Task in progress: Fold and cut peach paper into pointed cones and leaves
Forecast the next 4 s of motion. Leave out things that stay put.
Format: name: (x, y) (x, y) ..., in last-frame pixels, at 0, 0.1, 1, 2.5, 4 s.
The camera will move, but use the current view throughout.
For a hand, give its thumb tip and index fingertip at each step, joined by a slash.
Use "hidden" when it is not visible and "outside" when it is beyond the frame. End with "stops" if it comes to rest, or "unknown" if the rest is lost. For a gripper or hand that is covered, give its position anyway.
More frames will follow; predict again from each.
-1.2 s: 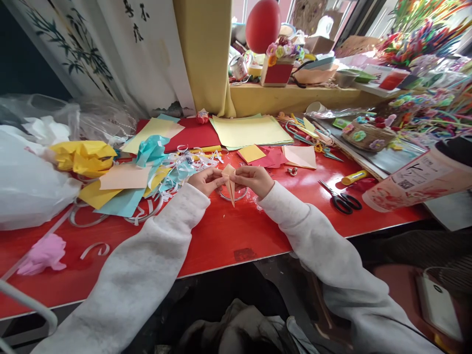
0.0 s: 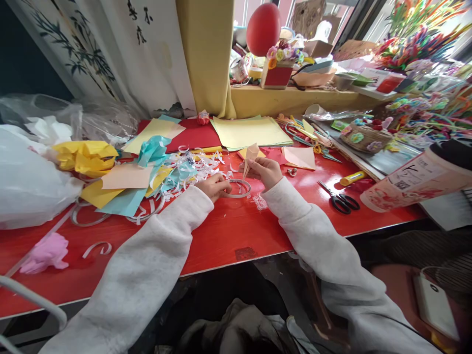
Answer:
folded peach paper cone: (250, 157) (244, 161) (235, 171) (232, 166) (227, 171)
thin white tape roll: (237, 188) (238, 188) (233, 186) (224, 205) (230, 204)
left hand: (224, 190)/(229, 193) (229, 187)/(231, 187) (231, 187)/(223, 182) (232, 183)/(230, 168) (228, 177)/(216, 151)
right hand: (246, 159)/(246, 164) (242, 163)/(242, 168) (231, 175)/(233, 180) (230, 176)/(231, 179) (226, 181)/(225, 185)

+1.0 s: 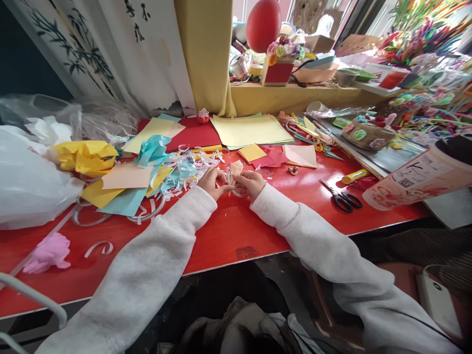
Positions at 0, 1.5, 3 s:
thin white tape roll: (234, 185) (225, 204) (231, 203)
left hand: (232, 186)/(224, 181) (233, 182)/(230, 167) (229, 176)/(216, 150)
right hand: (232, 174)/(234, 179) (231, 175)/(231, 178) (227, 180)/(226, 184)

